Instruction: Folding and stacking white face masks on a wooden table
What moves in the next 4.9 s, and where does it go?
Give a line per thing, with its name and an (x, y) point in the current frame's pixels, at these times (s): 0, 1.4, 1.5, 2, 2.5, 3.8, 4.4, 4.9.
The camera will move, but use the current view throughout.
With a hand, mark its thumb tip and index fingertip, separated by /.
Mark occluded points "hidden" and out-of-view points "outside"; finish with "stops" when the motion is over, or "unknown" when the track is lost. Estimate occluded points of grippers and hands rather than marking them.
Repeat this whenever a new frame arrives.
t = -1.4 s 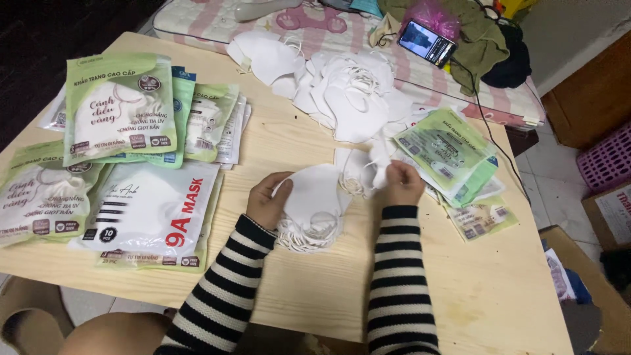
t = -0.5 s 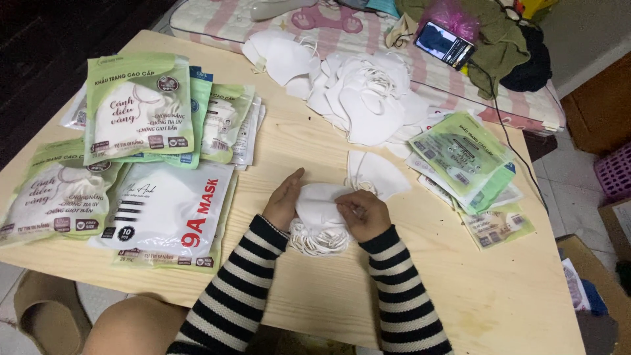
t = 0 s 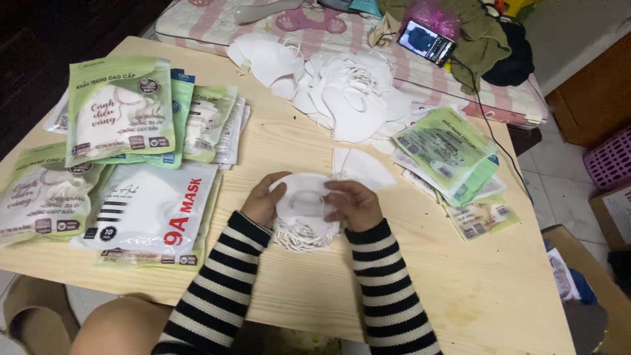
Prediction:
stack of white face masks: (304, 219) (314, 222) (312, 221) (318, 216) (320, 219) (318, 221) (323, 223) (324, 221)
white face mask: (363, 168) (321, 207) (319, 207) (322, 204) hidden hidden hidden hidden
white face mask: hidden (365, 171) (365, 171) (365, 171) (361, 172) (336, 211) hidden hidden
left hand: (283, 185)/(285, 174) (296, 191)/(301, 184) (296, 189)/(302, 184) (302, 195)/(299, 175) (303, 199)/(306, 187) (300, 196)/(303, 188) (308, 206)/(313, 196) (311, 204)/(319, 197)
right hand: (328, 196)/(330, 185) (341, 205)/(344, 198) (337, 206)/(341, 201) (358, 185)/(360, 178) (362, 183)/(365, 180) unknown

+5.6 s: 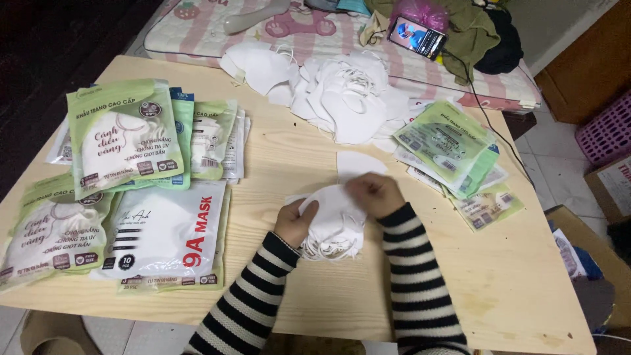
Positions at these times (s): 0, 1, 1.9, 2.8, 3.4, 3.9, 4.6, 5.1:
stack of white face masks: (332, 225) (324, 229) (329, 221) (351, 183) (361, 183) stops
small stack of white face masks: (361, 166) (311, 180) (273, 171) (302, 187) (316, 211) (308, 207) (315, 214) (319, 212)
white face mask: hidden hidden hidden hidden (376, 185) (344, 205) (320, 210) (322, 207)
left hand: (317, 201)/(318, 199) (276, 172)/(286, 166) (245, 170)/(254, 166) (278, 175)/(285, 174) (301, 189)/(307, 188) (299, 187)/(307, 188) (306, 189)/(314, 189) (305, 191)/(310, 187)
right hand: (349, 194)/(349, 188) (341, 183)/(338, 177) (303, 250)/(300, 219) (368, 189)/(383, 167) (371, 192)/(392, 174) (343, 203)/(352, 189) (318, 207)/(330, 200) (379, 180)/(382, 178)

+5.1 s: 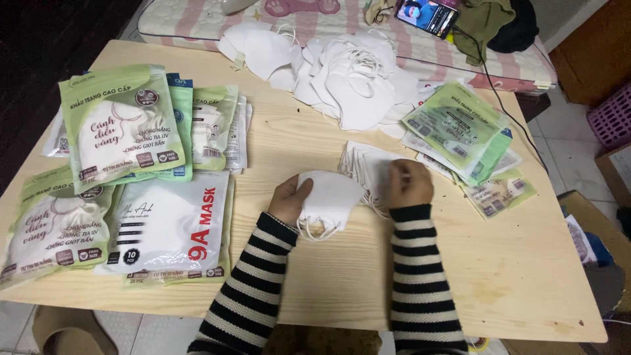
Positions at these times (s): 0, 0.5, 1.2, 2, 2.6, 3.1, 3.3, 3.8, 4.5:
white face mask: (379, 170) (381, 170) (322, 193) (324, 192) hidden hidden hidden hidden hidden
white face mask: hidden hidden (387, 173) (380, 168) (378, 176) (323, 197) (323, 197) (328, 195) hidden
white face mask: hidden hidden hidden hidden hidden (384, 169) (384, 169) (380, 167) (372, 175)
left hand: (311, 179)/(316, 175) (309, 178)/(312, 174) (303, 174)/(311, 173) (306, 176)/(310, 174) (301, 175)/(304, 170) (305, 174)/(314, 174) (309, 175)/(317, 175) (310, 180)/(311, 174) (302, 176)/(304, 171)
right hand: (388, 167)/(391, 164) (394, 177)/(398, 174) (335, 198)/(340, 198) (384, 179)/(391, 170) (391, 171)/(392, 168) (333, 193)/(332, 190) (331, 192)/(331, 189) (385, 180)/(393, 170) (371, 175)/(375, 169)

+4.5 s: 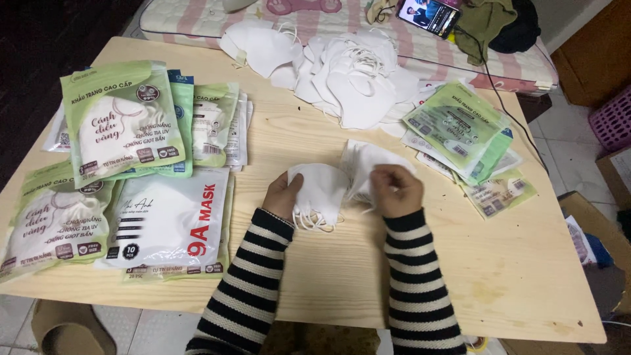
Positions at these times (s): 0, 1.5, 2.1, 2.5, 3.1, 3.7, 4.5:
white face mask: (371, 174) (321, 192) hidden hidden hidden hidden hidden
white face mask: hidden (377, 166) (379, 165) (351, 173) (319, 191) (327, 194) hidden
white face mask: hidden hidden hidden hidden (382, 167) (377, 164) (321, 191)
left hand: (301, 175)/(303, 170) (306, 179)/(307, 174) (304, 178)/(304, 173) (300, 175)/(304, 172) (309, 178)/(308, 170) (310, 184)/(308, 174) (304, 175)/(307, 173)
right hand: (369, 174)/(373, 168) (393, 173)/(393, 170) (385, 174)/(387, 171) (347, 185)/(349, 182) (327, 196)/(328, 193) (382, 177)/(384, 175) (330, 197)/(333, 194)

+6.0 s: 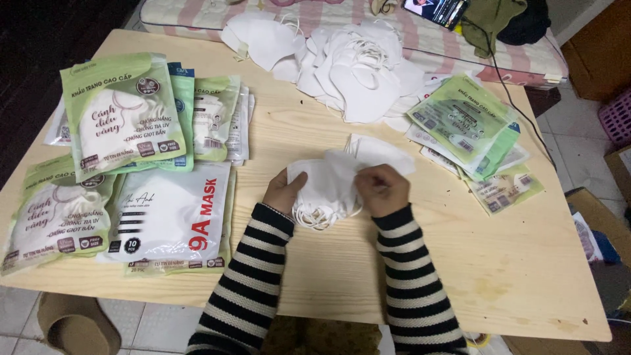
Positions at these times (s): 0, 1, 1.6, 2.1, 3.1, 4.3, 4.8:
white face mask: (385, 157) (380, 159) (325, 186) (328, 187) hidden hidden hidden
white face mask: hidden hidden (383, 158) (378, 157) (328, 183) (329, 188) hidden
white face mask: hidden hidden hidden hidden (383, 159) (377, 158) (334, 179)
left hand: (306, 173)/(306, 167) (311, 185)/(319, 176) (312, 163)/(319, 173) (310, 175)/(309, 174) (304, 171)/(312, 171) stops
right hand: (355, 178)/(358, 172) (383, 174)/(385, 170) (342, 187)/(342, 184) (377, 172)/(385, 162) (345, 186)/(344, 183) (391, 170)/(391, 168) (356, 181)/(356, 176)

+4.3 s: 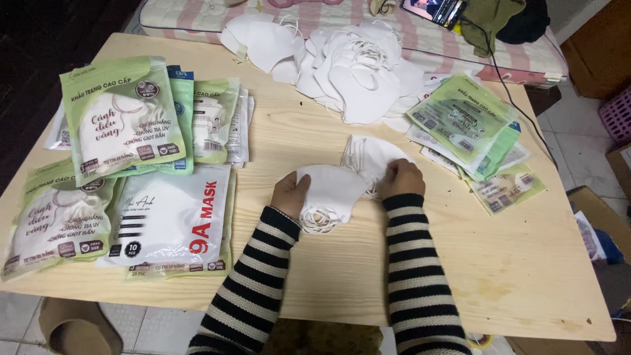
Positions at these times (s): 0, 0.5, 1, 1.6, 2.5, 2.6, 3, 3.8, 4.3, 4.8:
white face mask: (378, 158) (335, 179) (324, 188) hidden hidden hidden hidden hidden hidden hidden
white face mask: hidden (383, 157) (383, 157) (381, 157) (326, 186) (325, 187) (330, 187) hidden hidden hidden
white face mask: hidden hidden hidden hidden (380, 158) (380, 158) (378, 155) (372, 158) (380, 165) (328, 186)
right hand: (392, 170)/(392, 167) (357, 181)/(357, 177) (351, 180)/(351, 175) (389, 172)/(391, 170) (340, 194)/(341, 190) (350, 184)/(350, 180) (388, 172)/(392, 167) (388, 174)/(387, 171) (400, 177)/(402, 175) (351, 195)/(355, 193)

